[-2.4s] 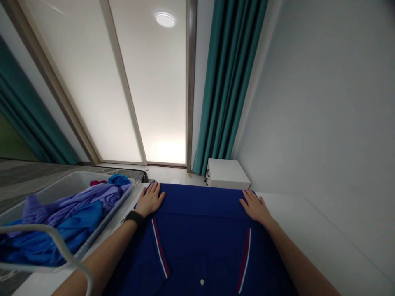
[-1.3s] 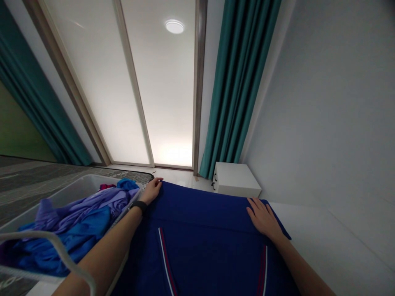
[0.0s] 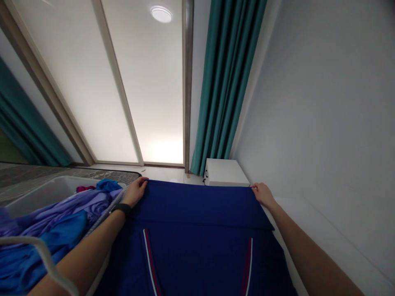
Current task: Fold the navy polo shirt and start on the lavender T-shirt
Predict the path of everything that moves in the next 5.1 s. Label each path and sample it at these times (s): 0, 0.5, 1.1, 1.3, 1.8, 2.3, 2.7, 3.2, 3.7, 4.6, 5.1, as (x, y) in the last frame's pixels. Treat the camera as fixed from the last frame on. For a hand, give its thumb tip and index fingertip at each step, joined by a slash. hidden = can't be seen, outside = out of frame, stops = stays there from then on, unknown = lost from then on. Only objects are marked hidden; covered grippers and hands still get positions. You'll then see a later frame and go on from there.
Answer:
navy polo shirt: (199, 243) (199, 247) (199, 268) (199, 286) (200, 294) (200, 295) outside (203, 292) (202, 288) (200, 273) (200, 281)
left hand: (147, 182)/(149, 180) (145, 179)/(147, 178) (129, 188)/(130, 185) (114, 202)/(115, 198) (106, 254)/(104, 253) (107, 254)/(110, 243) (108, 250)/(111, 236) (126, 219)/(126, 212) (127, 213)/(129, 217) (138, 200)/(140, 199) (130, 215)/(130, 205)
right hand: (253, 188)/(250, 189) (255, 185)/(253, 184) (272, 190)/(269, 188) (286, 202)/(283, 200) (289, 253)/(290, 255) (288, 257)/(281, 248) (287, 258)/(281, 246) (278, 233)/(274, 228) (270, 218)/(268, 221) (262, 206)/(260, 205) (269, 225)/(268, 217)

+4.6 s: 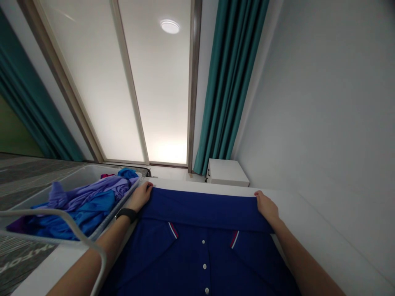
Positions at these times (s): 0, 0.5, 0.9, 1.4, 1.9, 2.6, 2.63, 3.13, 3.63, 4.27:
left hand: (151, 186)/(152, 186) (146, 196)/(145, 190) (142, 199)/(143, 191) (143, 202)/(141, 193) (153, 203)/(154, 191) (165, 201)/(164, 189) (165, 200)/(164, 189) (174, 208)/(179, 195) (175, 206)/(179, 195) (153, 183)/(153, 179)
right hand: (257, 195)/(255, 196) (262, 210)/(262, 205) (264, 210)/(262, 204) (264, 214)/(262, 210) (252, 211)/(250, 201) (233, 209)/(235, 197) (233, 208)/(235, 197) (225, 209)/(225, 198) (220, 209)/(219, 198) (250, 191)/(250, 189)

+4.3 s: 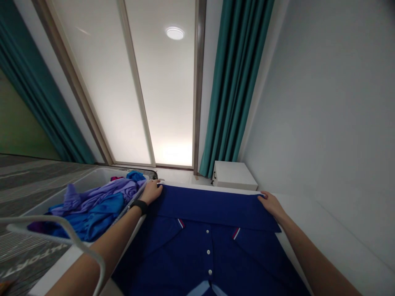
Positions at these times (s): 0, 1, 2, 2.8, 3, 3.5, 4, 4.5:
left hand: (160, 186)/(160, 182) (161, 182)/(161, 186) (151, 200)/(152, 193) (146, 201)/(149, 197) (147, 203)/(149, 199) (174, 209)/(176, 196) (183, 207)/(182, 195) (201, 204)/(200, 192)
right hand: (259, 196)/(260, 193) (260, 196)/(263, 201) (268, 214)/(269, 206) (274, 216)/(270, 210) (273, 217)/(269, 211) (261, 212)/(259, 203) (238, 210)/(240, 199) (210, 201)/(213, 192)

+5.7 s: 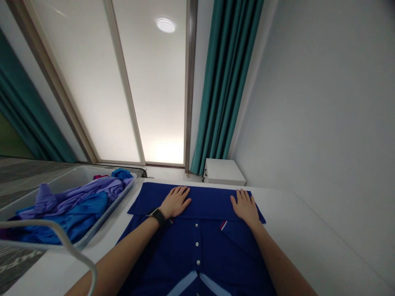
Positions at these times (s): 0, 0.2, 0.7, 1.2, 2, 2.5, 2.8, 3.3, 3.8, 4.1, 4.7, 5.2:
navy polo shirt: (197, 243) (197, 243) (197, 243) (198, 240) (197, 239) (198, 240) (198, 239) (199, 239) (199, 235) (200, 232) (199, 251) (201, 249)
left hand: (191, 199)/(191, 190) (186, 197)/(188, 189) (159, 187)/(162, 185) (154, 183)/(155, 185) (146, 186)/(149, 187) (147, 185)/(149, 187) (147, 186)/(149, 187) (148, 186)/(151, 184) (149, 182)/(152, 179) (148, 178)/(150, 175) (122, 207)/(121, 205) (114, 244)/(117, 244)
right hand: (232, 198)/(238, 191) (233, 198)/(239, 191) (233, 199)/(239, 192) (242, 195)/(240, 189) (245, 194)/(244, 196) (245, 192)/(245, 194) (247, 194)/(246, 195) (248, 192)/(246, 190) (248, 187)/(247, 185) (251, 185)/(250, 183) (275, 211)/(275, 210) (280, 238)/(277, 243)

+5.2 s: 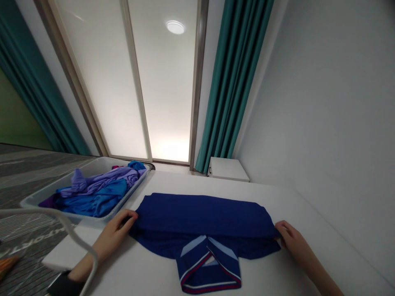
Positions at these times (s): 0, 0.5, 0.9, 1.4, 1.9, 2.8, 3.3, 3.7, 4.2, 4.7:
left hand: (135, 219)/(136, 220) (135, 215)/(137, 217) (134, 211)/(135, 212) (135, 224)/(136, 222) (136, 218)/(138, 218) (190, 216)/(194, 202) (187, 215)/(187, 200) (199, 215)/(201, 200) (209, 216)/(211, 201) (186, 208)/(187, 195)
right hand: (277, 226)/(275, 231) (279, 231)/(273, 224) (281, 229)/(274, 223) (274, 237)/(272, 236) (275, 235)/(271, 229) (208, 215)/(211, 202) (217, 215)/(222, 202) stops

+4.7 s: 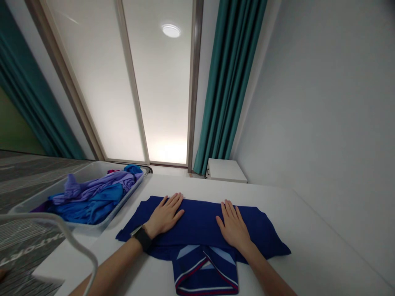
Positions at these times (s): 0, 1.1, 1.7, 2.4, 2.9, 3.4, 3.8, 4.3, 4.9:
navy polo shirt: (203, 234) (203, 226) stops
left hand: (184, 211)/(185, 198) (174, 202)/(174, 192) unknown

